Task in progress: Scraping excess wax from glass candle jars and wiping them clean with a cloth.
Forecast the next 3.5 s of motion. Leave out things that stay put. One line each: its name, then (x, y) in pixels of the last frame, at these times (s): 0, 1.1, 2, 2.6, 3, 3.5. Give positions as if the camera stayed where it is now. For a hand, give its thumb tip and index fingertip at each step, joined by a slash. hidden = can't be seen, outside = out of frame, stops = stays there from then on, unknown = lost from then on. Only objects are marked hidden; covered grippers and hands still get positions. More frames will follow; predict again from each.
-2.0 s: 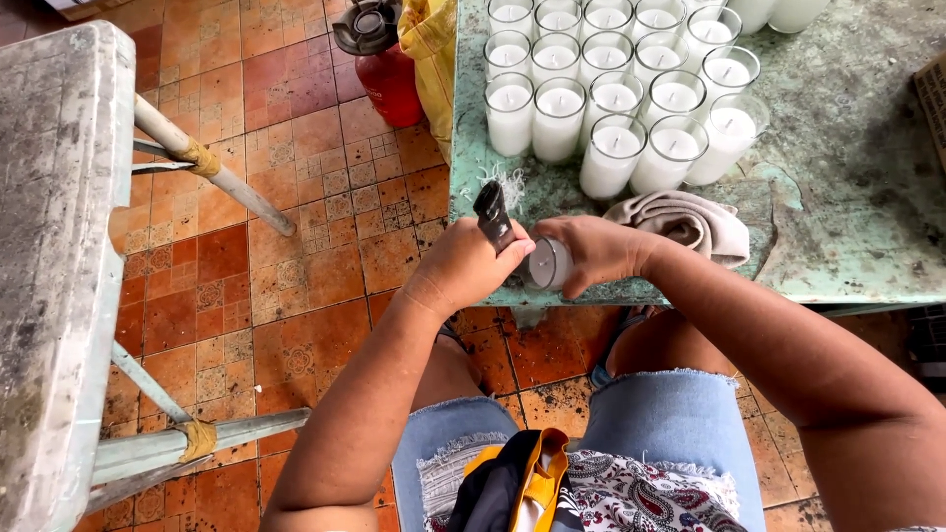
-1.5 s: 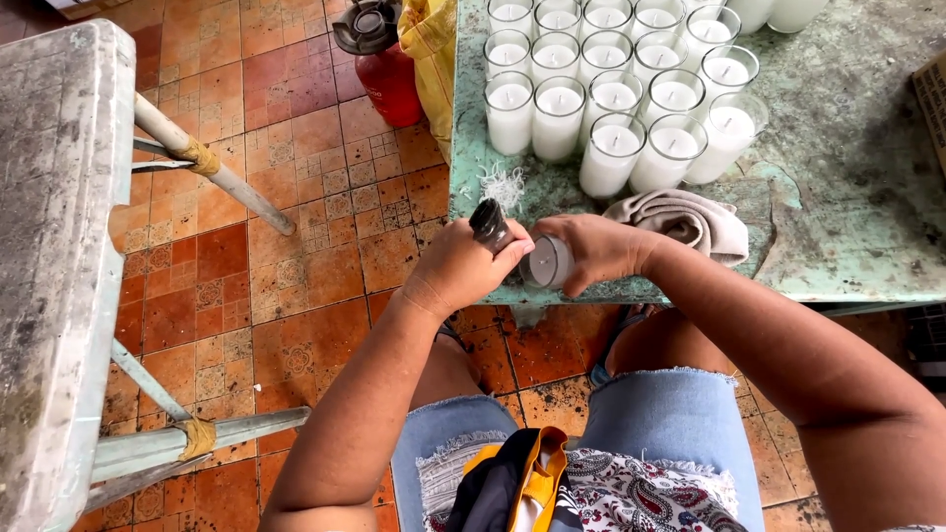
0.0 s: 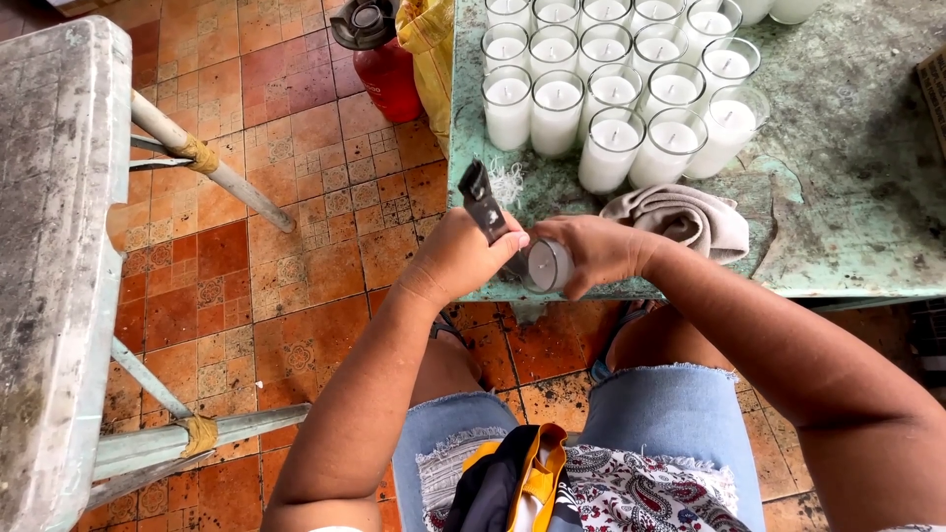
black-handled knife: (489, 219) (479, 280) (465, 280) (480, 286) (501, 268) (479, 241)
white candle in glass jar: (547, 266) (706, 247) (584, 264) (564, 273) stops
left hand: (518, 238)/(522, 240) (536, 250)/(542, 242) (526, 269)/(528, 261) (541, 269)/(544, 272) (539, 263)/(539, 263) (512, 249)/(515, 254)
right hand: (573, 298)/(532, 246) (677, 263)/(734, 209) (587, 302)/(573, 232) (581, 306)/(541, 246) stops

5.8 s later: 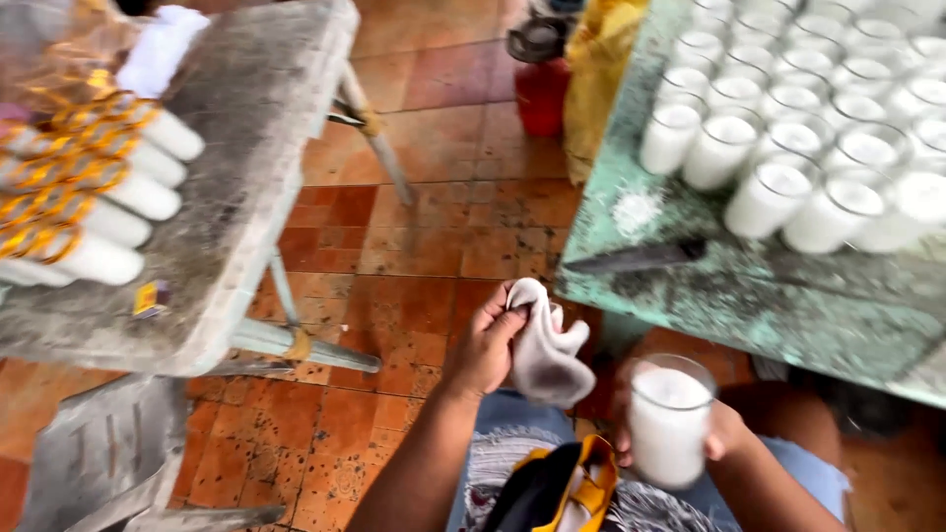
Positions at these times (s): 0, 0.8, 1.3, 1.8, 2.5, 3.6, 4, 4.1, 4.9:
white candle in glass jar: (668, 421) (648, 441) (640, 399) (665, 443) (672, 403) (667, 465) (673, 437) (674, 420) (681, 444)
light grey cloth: (545, 347) (665, 393) (571, 331) (672, 388) (614, 321) (668, 331) (659, 315) (689, 374) (711, 372)
left hand: (537, 309)/(545, 289) (657, 382)/(657, 382) (579, 295)/(578, 272) (677, 390)/(679, 389) (613, 289)/(608, 291) (711, 424)/(696, 423) (685, 389)/(679, 394) (681, 374)/(672, 380) (680, 357)/(684, 360)
right hand: outside/(814, 502) (672, 485)/(607, 438) (619, 428)/(620, 361) (682, 490)/(615, 424) (647, 455)/(641, 371) (700, 511)/(631, 474) (661, 475)/(644, 420) (651, 459)/(647, 400) (697, 506)/(635, 416)

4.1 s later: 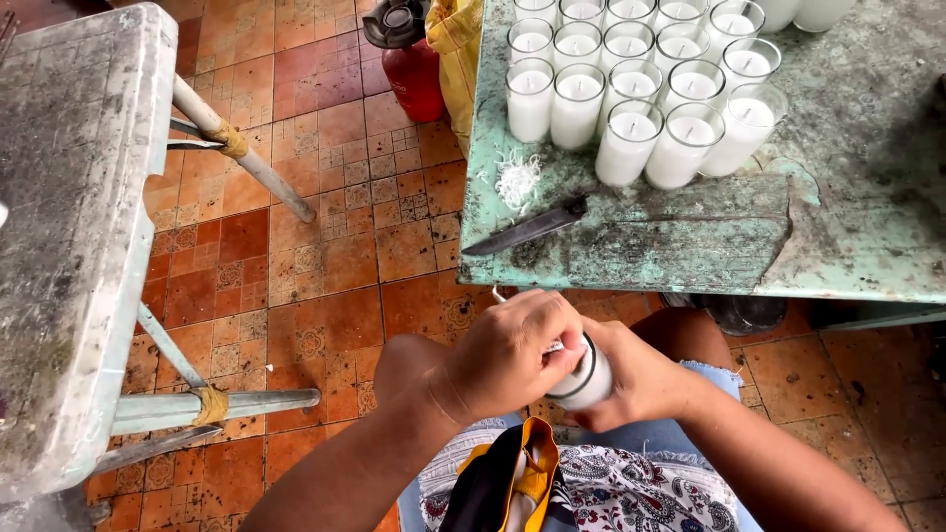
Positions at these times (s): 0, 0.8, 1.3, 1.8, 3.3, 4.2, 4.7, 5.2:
white candle in glass jar: (582, 378) (593, 399) (581, 369) (589, 386) (589, 357) (612, 349) (600, 330) (624, 314)
light grey cloth: (556, 349) (565, 349) (539, 282) (547, 341) (520, 307) (555, 368) (631, 344) (559, 331)
left hand: (573, 337)/(565, 346) (563, 324)/(566, 326) (584, 322)/(564, 318) (542, 319)/(543, 313) (532, 267)/(529, 254) (530, 272)/(534, 266) (589, 295)/(582, 305) (495, 268)/(501, 259)
right hand: (570, 422)/(556, 366) (617, 454)/(549, 385) (574, 407)/(561, 361) (617, 444)/(543, 367) (571, 417)/(558, 332) (589, 410)/(575, 314) (576, 357)/(596, 288) (587, 335)/(628, 264)

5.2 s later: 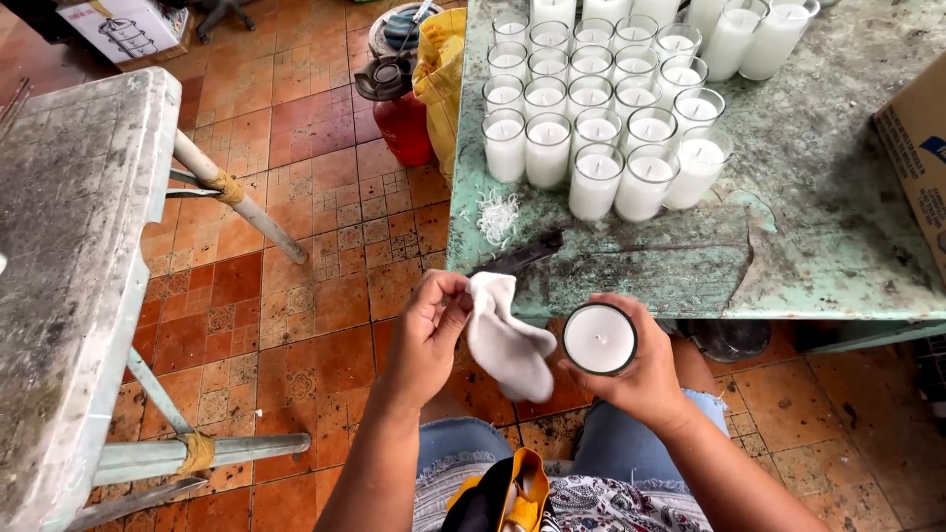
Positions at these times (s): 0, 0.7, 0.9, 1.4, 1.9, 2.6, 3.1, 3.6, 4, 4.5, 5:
black-handled knife: (516, 259) (516, 259) (530, 245) (480, 238) (506, 300) (510, 231) (508, 225) (507, 222) (503, 224) (510, 224) (511, 223)
white candle in glass jar: (599, 340) (640, 297) (620, 270) (621, 261) (610, 259) (570, 286) stops
light grey cloth: (507, 340) (615, 253) (607, 219) stops
left hand: (474, 300)/(481, 292) (596, 230)/(600, 219) (523, 257)/(514, 252) (499, 269)/(489, 266) (532, 331)/(522, 320) (539, 258)/(546, 261) stops
right hand: (565, 362)/(599, 293) (593, 334)/(628, 272) (591, 305)/(610, 247) (594, 296)/(602, 241) (607, 298)/(595, 241) (589, 319)/(557, 263) stops

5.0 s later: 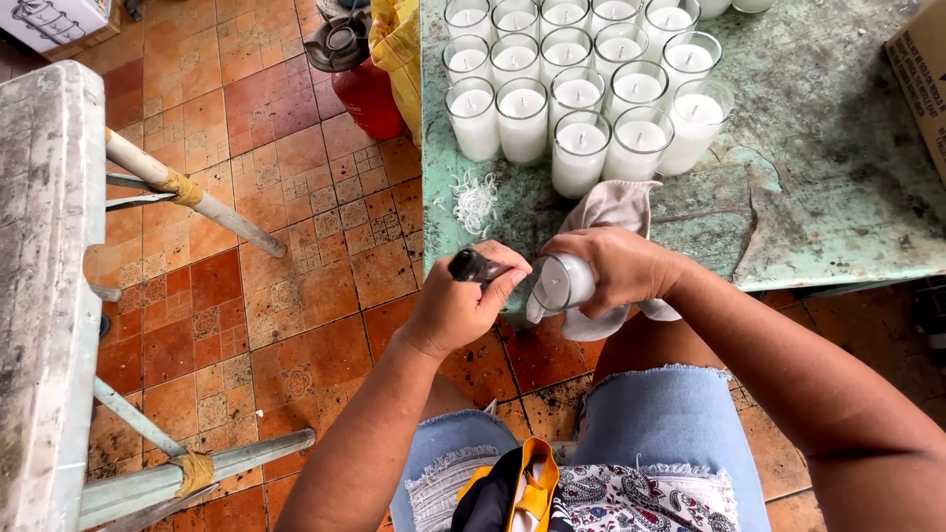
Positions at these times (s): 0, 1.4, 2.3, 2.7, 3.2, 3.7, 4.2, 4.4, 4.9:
black-handled knife: (482, 270) (460, 294) (472, 288) (457, 318) (477, 317) (479, 317) (454, 310) (463, 296) (475, 315)
white candle in glass jar: (563, 282) (568, 286) (587, 301) (584, 314) stops
left hand: (524, 264)/(527, 268) (481, 283)/(490, 278) (483, 278)/(485, 273) (474, 299)/(479, 295) (498, 304)/(498, 302) (501, 303)/(499, 304) (458, 298)/(454, 294) (459, 288)/(460, 282) (499, 303)/(499, 302)
right hand: (588, 314)/(549, 260) (590, 323)/(547, 263) (603, 330)/(562, 274) (585, 338)/(558, 283) (566, 336)/(556, 282) (566, 336)/(556, 281) (571, 335)/(562, 279) stops

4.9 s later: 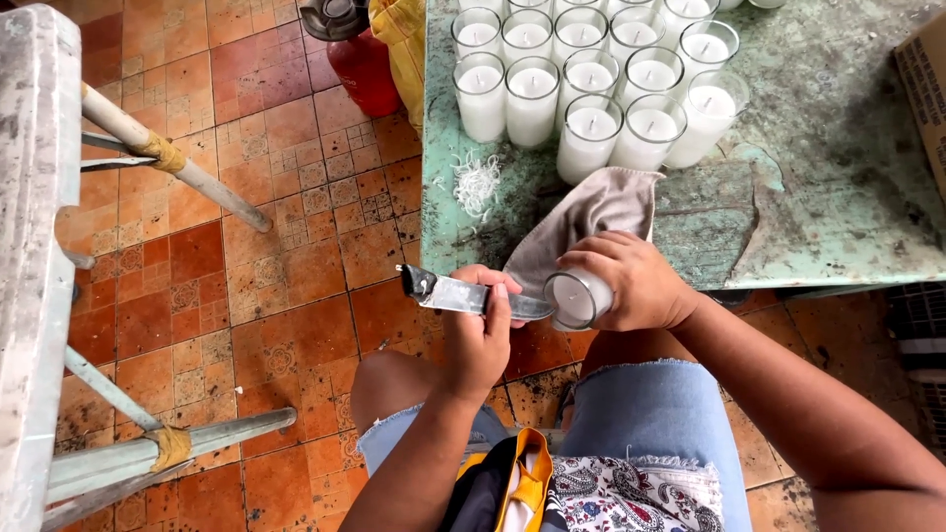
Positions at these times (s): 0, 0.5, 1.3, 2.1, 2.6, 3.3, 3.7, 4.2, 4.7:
black-handled knife: (473, 297) (469, 288) (458, 315) (445, 238) (631, 289) (497, 222) (474, 251) (472, 256) (469, 259)
white candle in glass jar: (576, 297) (576, 295) (625, 247) (649, 243) (634, 257) (638, 260) (814, 172) (757, 30) (722, 11)
left hand: (498, 285)/(498, 285) (487, 278)/(487, 276) (488, 292)/(494, 287) (448, 222)/(462, 222) (620, 256)/(657, 243) (524, 211)/(547, 205) (468, 234)/(501, 237) (477, 236)/(504, 242) (477, 241)/(501, 247)
right hand: (572, 320)/(559, 263) (568, 319)/(556, 264) (594, 289)/(605, 216) (626, 279)/(629, 216) (613, 287)/(620, 221) (616, 294)/(627, 223) (768, 198)/(842, 138) (729, 46)/outside (709, 35)/(753, 1)

